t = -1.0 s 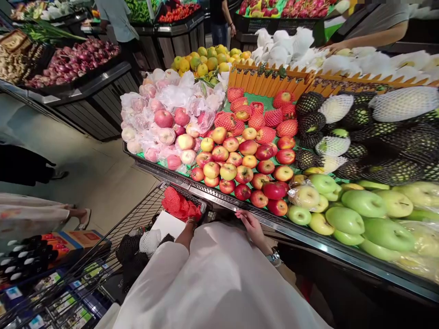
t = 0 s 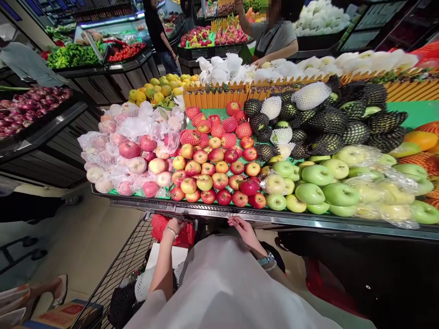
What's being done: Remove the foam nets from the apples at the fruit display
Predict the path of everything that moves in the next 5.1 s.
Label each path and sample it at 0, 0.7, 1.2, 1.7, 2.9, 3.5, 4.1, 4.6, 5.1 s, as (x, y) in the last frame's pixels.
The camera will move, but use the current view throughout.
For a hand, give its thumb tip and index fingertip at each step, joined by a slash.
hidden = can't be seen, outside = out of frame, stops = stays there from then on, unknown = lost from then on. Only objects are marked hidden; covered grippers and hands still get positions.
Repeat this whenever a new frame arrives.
yellow-red apple: (204, 182) (204, 182) (205, 184) (205, 182) (225, 206) (226, 210) (226, 213) (238, 207) (233, 217)
red foam net: (178, 228) (228, 220) (236, 217) (243, 213) (235, 211) (227, 210) (230, 218) (241, 211) (234, 218)
left hand: (189, 219)/(187, 222) (215, 217)/(218, 223) (212, 193)/(208, 181) (210, 187)/(199, 176) (220, 204)/(225, 200) (218, 204)/(226, 201) (232, 222)/(226, 198) (232, 216)/(228, 204) (224, 210)/(220, 211)

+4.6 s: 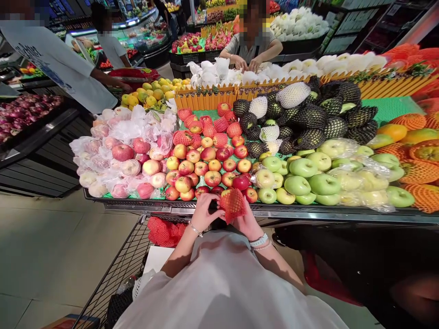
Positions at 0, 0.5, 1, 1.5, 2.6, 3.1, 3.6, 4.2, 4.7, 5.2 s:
yellow-red apple: (230, 202) (226, 211) (230, 201) (220, 204) (219, 204) (223, 216) (212, 196) (232, 141) stops
red foam net: (233, 205) (227, 212) (228, 206) (220, 208) (220, 208) (223, 221) (212, 198) (232, 141) stops
left hand: (224, 210)/(221, 199) (216, 204)/(212, 206) (209, 206)/(212, 189) (227, 220)/(217, 195) (228, 220)/(215, 193) unknown
right hand: (241, 193)/(223, 196) (235, 198)/(218, 204) (233, 208)/(234, 190) (232, 205)/(223, 190) (243, 189)/(227, 183) (234, 219)/(225, 203) (209, 211)/(216, 187) (226, 145)/(236, 137) (239, 156)/(244, 144) (253, 176)/(251, 173)

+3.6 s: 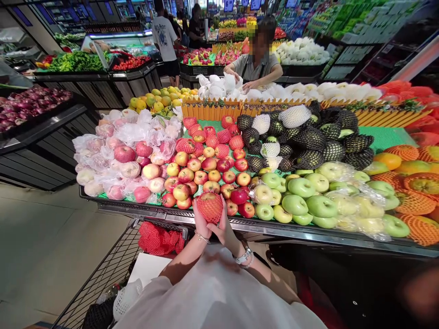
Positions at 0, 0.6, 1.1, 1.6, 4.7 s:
yellow-red apple: (210, 207) (234, 154) stops
red foam net: (210, 209) (234, 154) stops
red apple with yellow-green top: (211, 187) (211, 187) (211, 187) (211, 187) (215, 219)
red foam net: hidden hidden hidden (149, 236) (211, 217)
left hand: (205, 195)/(218, 188) (140, 225)/(138, 220) unknown
right hand: (206, 223)/(215, 198) (228, 157)/(239, 150) (240, 169)/(246, 158) (253, 191)/(250, 187) (215, 223)/(215, 224)

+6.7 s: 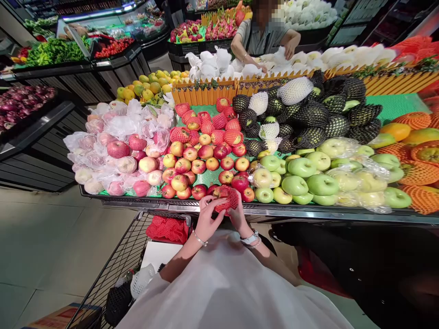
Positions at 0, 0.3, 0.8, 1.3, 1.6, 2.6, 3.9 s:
red apple with yellow-green top: (224, 198) (220, 205) (213, 199) (232, 202) (213, 132) (196, 127) (195, 128)
red foam net: (227, 199) (220, 206) (215, 199) (231, 206) (214, 133) (196, 128) (195, 129)
left hand: (224, 209)/(226, 200) (213, 203)/(212, 186) (207, 207)/(205, 187) (240, 218)/(219, 181) (220, 144)/(212, 121) (204, 128)/(196, 117) (152, 211)/(154, 210)

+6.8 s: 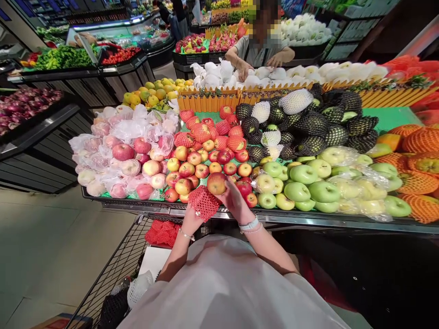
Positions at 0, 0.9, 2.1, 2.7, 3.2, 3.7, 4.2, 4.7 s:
red-orange apple: (217, 184) (209, 201) (211, 201) (218, 199) (221, 200) (225, 199) (225, 196) (213, 198)
red foam net: (203, 203) (207, 200) (211, 200) (217, 199) (221, 200) (225, 199) (225, 197) (213, 199)
left hand: (211, 209)/(205, 194) (217, 204)/(203, 194) (216, 206)/(205, 197) (223, 210)/(221, 205) (226, 208)/(215, 198) (223, 212)/(199, 182) (223, 202)/(216, 184) (213, 194)/(208, 187)
right hand: (225, 181)/(219, 174) (216, 208)/(218, 206) (219, 209)/(223, 202) (230, 203)/(226, 189) (234, 203)/(227, 188) (227, 206)/(233, 188) (222, 210)/(235, 188) (220, 204)/(219, 188)

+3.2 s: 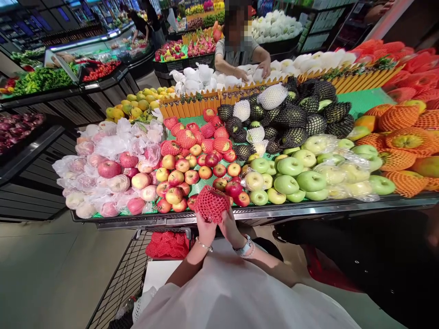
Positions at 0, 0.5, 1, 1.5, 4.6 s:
left hand: (217, 213)/(206, 204) (212, 218)/(187, 191) (213, 207)/(206, 190) (202, 201)/(198, 194) (190, 255)/(188, 248)
right hand: (223, 207)/(217, 192) (217, 210)/(223, 191) (213, 216)/(222, 192) (210, 210)/(208, 193) (227, 234)/(224, 233)

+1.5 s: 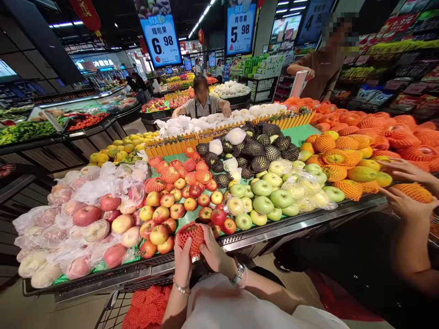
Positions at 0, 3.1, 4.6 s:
left hand: (188, 235)/(185, 228) (182, 316)/(179, 306) (184, 224)/(184, 209)
right hand: (197, 244)/(194, 226) (221, 273)/(217, 272) unknown

